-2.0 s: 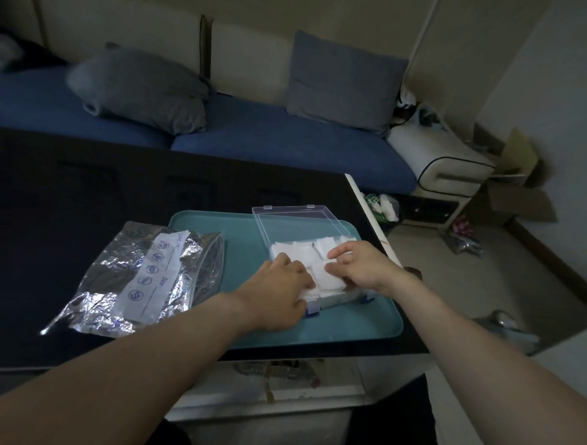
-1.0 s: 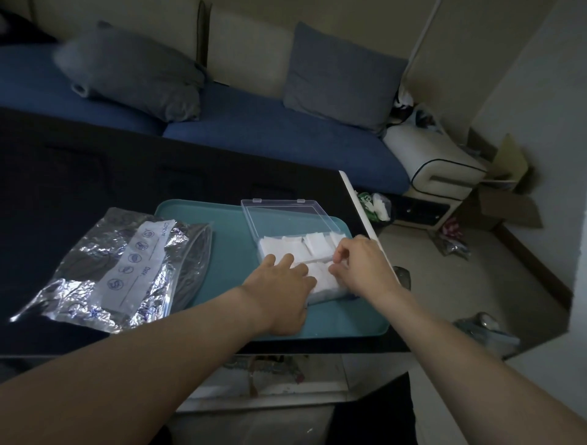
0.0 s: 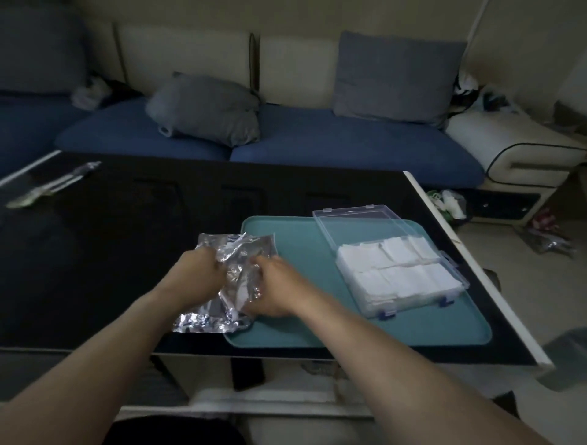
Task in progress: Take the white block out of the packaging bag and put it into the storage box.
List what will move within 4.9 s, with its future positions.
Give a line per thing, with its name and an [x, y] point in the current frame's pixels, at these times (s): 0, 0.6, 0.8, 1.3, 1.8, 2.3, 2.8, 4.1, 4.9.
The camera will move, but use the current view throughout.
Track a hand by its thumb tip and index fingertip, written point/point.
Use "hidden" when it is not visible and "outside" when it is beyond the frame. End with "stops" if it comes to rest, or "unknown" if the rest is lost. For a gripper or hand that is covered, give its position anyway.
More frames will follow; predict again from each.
clear silvery plastic packaging bag: [227, 284] [221, 287] [235, 283] [239, 283] [235, 266] stops
bunch of white square pads: hidden [239, 282] [245, 273] [267, 270] [332, 248] [353, 258] [364, 259] [358, 248] [352, 275]
left hand: [218, 264]/[214, 275] [219, 269]/[213, 260] [236, 268]/[239, 270] [247, 256]/[243, 258] [318, 227]/[300, 209] [340, 265]/[353, 246] [346, 250]/[352, 258] [348, 252]/[350, 252] [369, 239]/[400, 266]
right hand: [241, 308]/[249, 259] [248, 276]/[266, 287] [232, 285]/[239, 282] [282, 271]/[283, 262] [340, 251]/[342, 243] [358, 241]/[365, 258] [376, 264]/[380, 248] [379, 256]/[384, 237] [356, 273]/[354, 243]

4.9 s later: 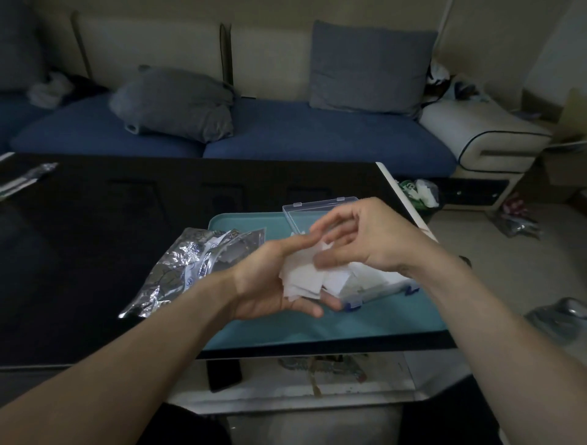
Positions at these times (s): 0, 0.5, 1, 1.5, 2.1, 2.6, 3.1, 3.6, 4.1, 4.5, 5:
bunch of white square pads: [310, 271] [301, 268] [300, 261] [297, 259] [297, 255] [292, 264] [291, 252] [297, 245] [287, 258] [283, 256] [302, 244]
left hand: [325, 234]/[358, 259] [320, 231]/[347, 256] [330, 235]/[344, 228] [327, 235]/[343, 233] [305, 213]/[338, 257] [300, 211]/[339, 276] [294, 209]/[338, 271] [299, 227]/[341, 261] [297, 228]/[344, 247] [291, 233]/[339, 239] [292, 232]/[306, 234]
right hand: [315, 268]/[313, 238] [306, 248]/[307, 220] [290, 296]/[282, 212] [288, 288]/[283, 213] [311, 246]/[309, 243] [296, 260]/[294, 239] [306, 244]/[317, 239] [328, 227]/[333, 219] [293, 261]/[298, 242] [290, 257]/[302, 237] [325, 251]/[328, 234]

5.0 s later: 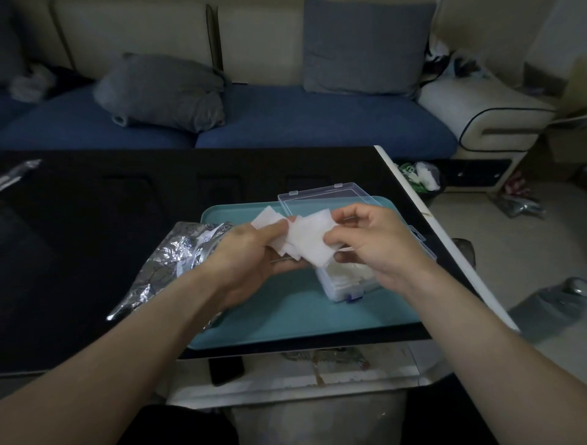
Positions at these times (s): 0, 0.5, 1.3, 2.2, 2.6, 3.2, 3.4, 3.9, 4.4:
bunch of white square pads: [298, 235] [318, 263] [304, 216] [316, 211] [328, 219] [316, 217] [319, 214] [315, 231] [318, 241]
left hand: [286, 223]/[301, 225] [307, 241]/[314, 257] [296, 202]/[324, 222] [305, 201]/[323, 212] [326, 227]/[333, 238] [318, 210]/[331, 211] [317, 213]/[339, 224] [338, 231]/[349, 244] [331, 235]/[344, 247]
right hand: [322, 241]/[324, 223] [325, 264]/[316, 247] [333, 209]/[337, 196] [358, 202]/[356, 200] [362, 203]/[359, 199] [343, 210]/[348, 205] [348, 198]/[357, 189] [336, 190]/[331, 182] [364, 172]/[367, 174]

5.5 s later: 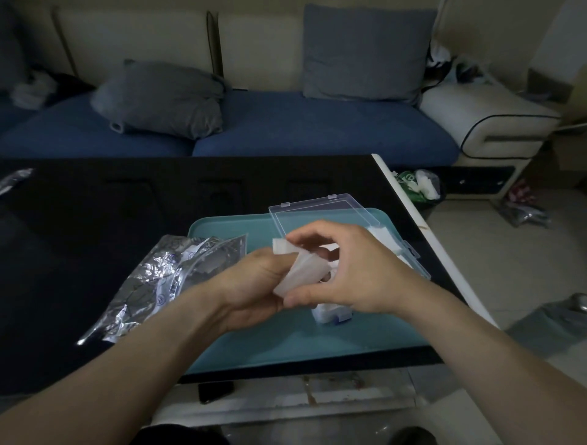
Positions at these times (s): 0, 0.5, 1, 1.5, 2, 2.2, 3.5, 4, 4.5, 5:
clear silvery plastic packaging bag: [165, 281] [165, 281] [165, 281] [165, 281] [165, 281] [165, 281] [158, 297] [178, 309] [173, 305] [173, 303]
bunch of white square pads: [300, 267] [303, 269] [306, 272] [342, 280] [408, 264] [401, 268] stops
left hand: [328, 268]/[338, 260] [340, 273]/[344, 289] [339, 287]/[353, 275] [371, 308]/[375, 302] [339, 266]/[332, 266] [333, 283]/[317, 265] [122, 267]/[121, 278] [175, 280]/[186, 284] [180, 261]/[174, 259] [186, 258]/[174, 251]
right hand: [285, 303]/[284, 240] [315, 273]/[301, 243] [296, 296]/[276, 231] [357, 297]/[336, 282] [406, 257]/[412, 251] [399, 257]/[395, 252] [215, 284]/[215, 286] [214, 299]/[207, 268] [199, 310]/[198, 282] [214, 269]/[219, 267]

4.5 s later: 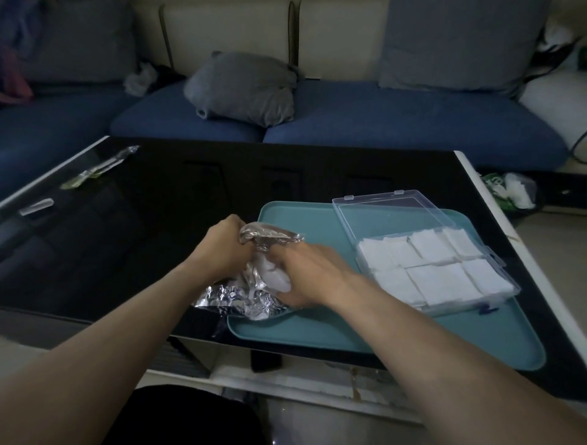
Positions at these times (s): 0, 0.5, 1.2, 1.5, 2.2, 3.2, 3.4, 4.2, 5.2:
clear silvery plastic packaging bag: [252, 275] [258, 272] [292, 287] stops
bunch of white square pads: [271, 273] [283, 263] [329, 238] [340, 234] [355, 223] [396, 216] [389, 218] [385, 231] [387, 233]
left hand: [255, 238]/[250, 235] [260, 235]/[250, 227] [317, 241]/[306, 190] [322, 228]/[323, 204] [338, 203]/[342, 215] [355, 246]/[360, 221] [358, 226]/[357, 219] [362, 218]/[372, 225] [380, 223]/[384, 235]
right hand: [267, 285]/[268, 259] [285, 249]/[290, 248] [338, 240]/[343, 246] [348, 240]/[352, 243] [358, 229]/[361, 235] [395, 219]/[394, 217] [386, 224]/[381, 223] [378, 240]/[392, 232] [384, 238]/[397, 236]

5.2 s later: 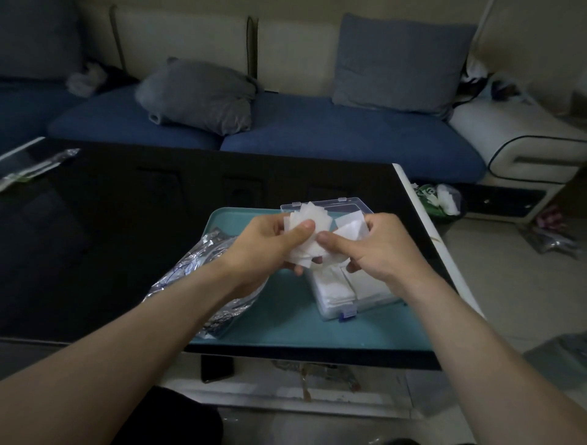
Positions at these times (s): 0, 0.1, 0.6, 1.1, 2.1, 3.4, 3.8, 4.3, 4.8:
bunch of white square pads: [319, 234] [317, 234] [320, 255] [309, 233] [327, 267] [304, 271] [300, 273] [310, 270] [323, 282]
left hand: [312, 225]/[317, 236] [302, 226]/[307, 234] [308, 247]/[313, 257] [303, 239]/[316, 233] [334, 252]/[344, 275] [334, 263]/[340, 253] [334, 264]/[345, 253] [345, 258]/[351, 253] [339, 322]/[348, 305]
right hand: [315, 238]/[329, 237] [323, 237]/[328, 239] [330, 252]/[333, 242] [351, 204]/[351, 209] [327, 262]/[341, 232] [293, 302]/[291, 202] [291, 296]/[280, 207] [299, 293]/[293, 231] [321, 281]/[317, 269]

